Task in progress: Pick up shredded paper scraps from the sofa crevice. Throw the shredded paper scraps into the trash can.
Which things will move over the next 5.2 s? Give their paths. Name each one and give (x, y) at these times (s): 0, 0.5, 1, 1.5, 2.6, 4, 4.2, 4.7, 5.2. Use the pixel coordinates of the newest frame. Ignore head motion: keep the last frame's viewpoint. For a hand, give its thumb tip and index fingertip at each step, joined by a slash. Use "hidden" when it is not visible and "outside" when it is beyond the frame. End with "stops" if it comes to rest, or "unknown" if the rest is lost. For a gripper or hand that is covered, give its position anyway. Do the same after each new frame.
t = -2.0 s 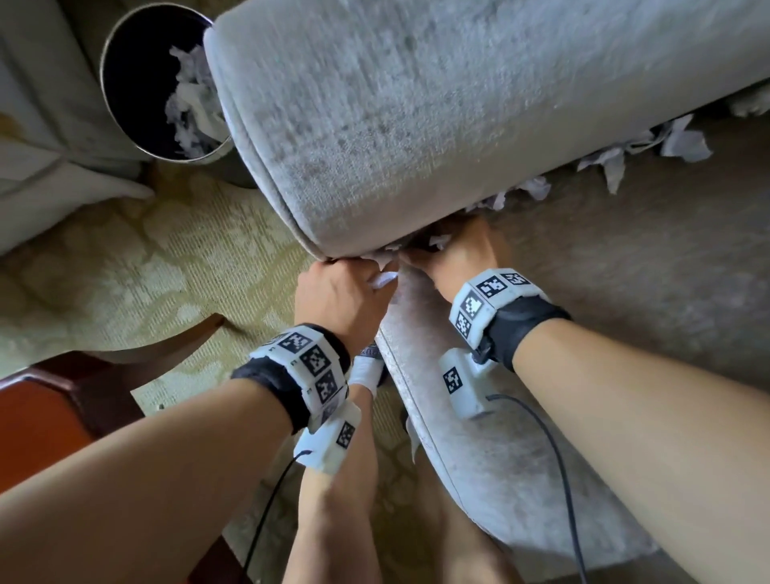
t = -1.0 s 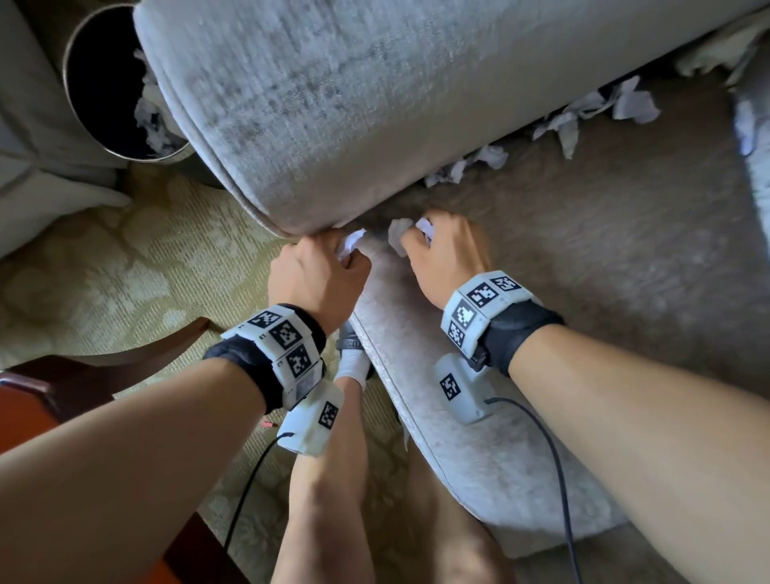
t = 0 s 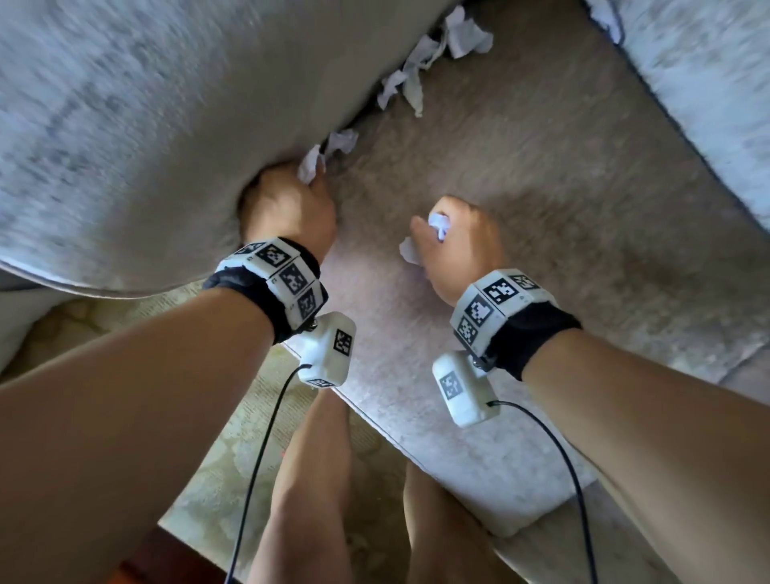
bunch of white paper scraps: (310, 164) (302, 208) (271, 246) (276, 228) outside outside outside outside outside
bunch of white paper scraps: (428, 234) (401, 223) (354, 192) (344, 162) outside outside outside hidden hidden
left hand: (319, 147)/(308, 186) (308, 209)/(300, 232) (246, 260)/(258, 267) (269, 232)/(259, 259) outside outside outside outside outside
right hand: (420, 217)/(439, 236) (404, 210)/(408, 208) (341, 195)/(364, 137) (347, 153)/(363, 140) outside outside outside outside outside

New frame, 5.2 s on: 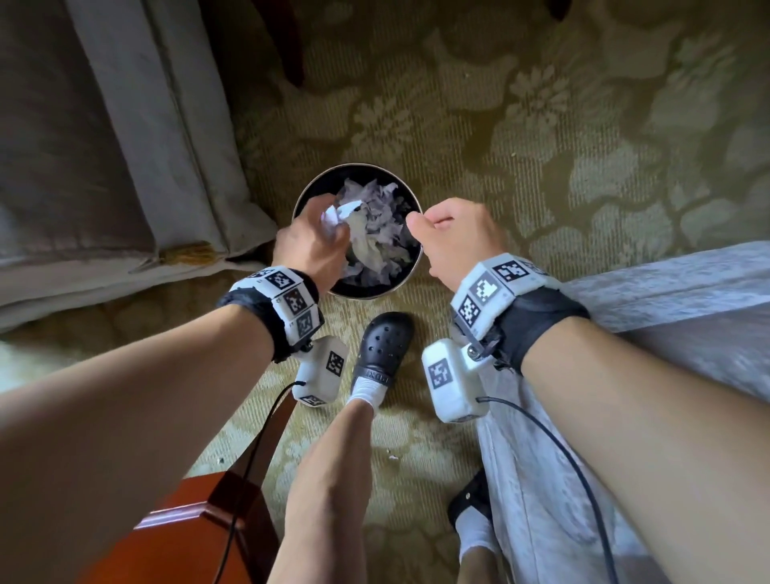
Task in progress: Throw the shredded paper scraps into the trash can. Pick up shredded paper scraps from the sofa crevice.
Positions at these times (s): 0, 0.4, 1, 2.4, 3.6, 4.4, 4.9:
bunch of white paper scraps: (340, 214) (352, 227) hidden hidden hidden hidden hidden
left hand: (341, 221)/(334, 198) (356, 224)/(338, 199) (505, 222)/(509, 207) outside/(757, 433) outside outside outside
right hand: (409, 212)/(418, 230) (414, 214)/(420, 231) (639, 261)/(631, 259) outside outside outside outside

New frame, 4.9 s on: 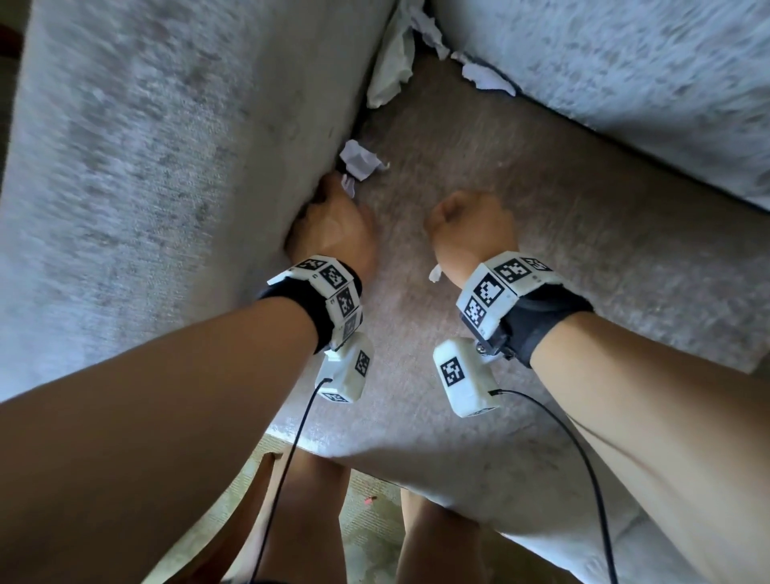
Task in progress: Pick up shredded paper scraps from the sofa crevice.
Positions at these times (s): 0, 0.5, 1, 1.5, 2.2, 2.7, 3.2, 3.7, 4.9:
bunch of cream and white paper scraps: (392, 65) (392, 65) (392, 65) (392, 65) (392, 65) (410, 37) (422, 135) (377, 209) (430, 109)
bunch of white paper scraps: (436, 272) (421, 274) (388, 222) (357, 173) (456, 206) (515, 195) (491, 184) (410, 160) (538, 149)
left hand: (357, 201)/(338, 194) (360, 209)/(356, 204) (358, 232)/(347, 214) (347, 231)/(347, 245) (382, 185)/(402, 109) (411, 101)/(411, 40) (423, 122)/(405, 142) (364, 198)/(369, 191) (438, 89)/(424, 74)
right hand: (440, 206)/(436, 228) (419, 210)/(409, 220) (362, 176)/(386, 141) (326, 172)/(346, 169) (480, 177)/(464, 182) (502, 135)/(518, 127) (475, 135)/(480, 139) (376, 123)/(395, 92) (532, 136)/(517, 128)

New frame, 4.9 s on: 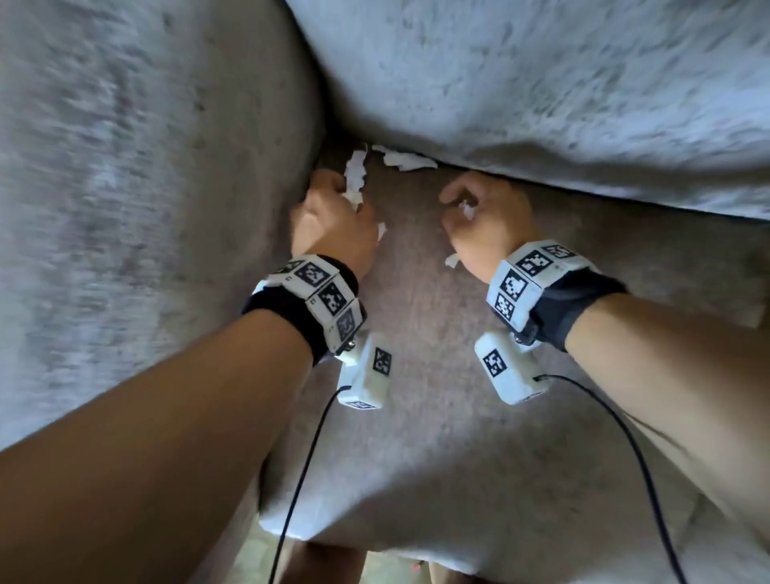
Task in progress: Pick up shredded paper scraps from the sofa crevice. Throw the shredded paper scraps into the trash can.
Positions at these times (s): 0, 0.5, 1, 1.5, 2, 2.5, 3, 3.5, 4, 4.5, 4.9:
bunch of cream and white paper scraps: (359, 205) (361, 175) (334, 219) (314, 260) (369, 281) (191, 391) outside outside outside outside outside
bunch of white paper scraps: (464, 217) (482, 226) (406, 170) (393, 165) (446, 278) (326, 347) outside outside outside outside hidden
left hand: (359, 192)/(345, 178) (366, 168)/(351, 176) (352, 227)/(351, 214) (332, 269)/(343, 249) (361, 276)/(364, 262) (206, 340)/(226, 300) outside outside outside outside (1, 570)/(2, 559)
right hand: (455, 208)/(439, 204) (460, 209)/(457, 204) (395, 172)/(394, 156) (405, 168)/(412, 169) (425, 261)/(450, 279) (273, 340)/(267, 283) outside outside outside/(8, 572) outside outside

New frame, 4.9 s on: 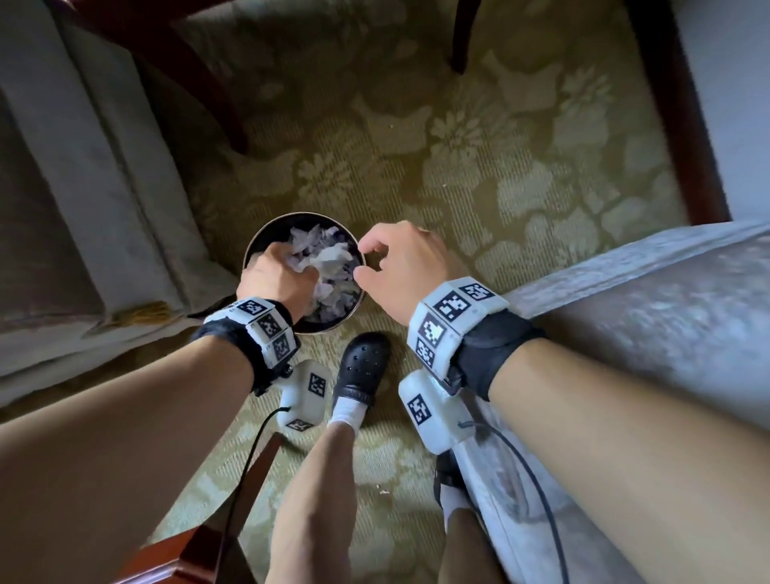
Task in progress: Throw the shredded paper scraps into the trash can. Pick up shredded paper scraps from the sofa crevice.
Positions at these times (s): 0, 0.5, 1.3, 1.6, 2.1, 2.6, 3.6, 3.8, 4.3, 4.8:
left hand: (308, 265)/(292, 249) (266, 203)/(270, 187) unknown
right hand: (361, 260)/(357, 245) (347, 206)/(340, 173) unknown

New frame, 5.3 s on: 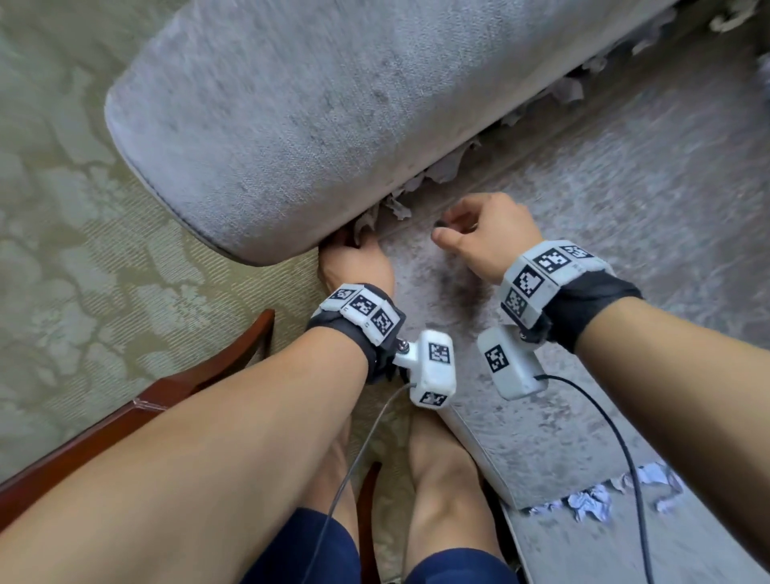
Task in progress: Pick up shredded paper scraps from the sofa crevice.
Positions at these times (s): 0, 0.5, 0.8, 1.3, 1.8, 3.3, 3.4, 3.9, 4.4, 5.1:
small wad of white paper scraps: (365, 224) (290, 270) (236, 297) (291, 322) hidden (274, 353) (269, 356) (567, 409) (696, 248) (680, 203)
small wad of white paper scraps: (401, 202) (395, 201) (392, 209) (433, 222) (508, 251) (441, 169) (438, 172) (519, 204) (568, 242) (550, 212)
left hand: (360, 224)/(358, 223) (351, 277)/(358, 253) (333, 274)/(341, 275) (385, 250)/(376, 232) (417, 219)/(406, 179) (371, 265)/(384, 266) (368, 262)/(376, 265) (437, 228)/(408, 269) (480, 187)/(500, 128) (469, 175)/(482, 165)
right hand: (431, 231)/(441, 224) (379, 198)/(408, 186) (384, 209)/(414, 201) (423, 215)/(431, 231) (500, 244)/(507, 260) (443, 167)/(468, 162) (449, 161)/(468, 152) (506, 213)/(508, 237) (564, 250)/(564, 222) (546, 212)/(549, 193)

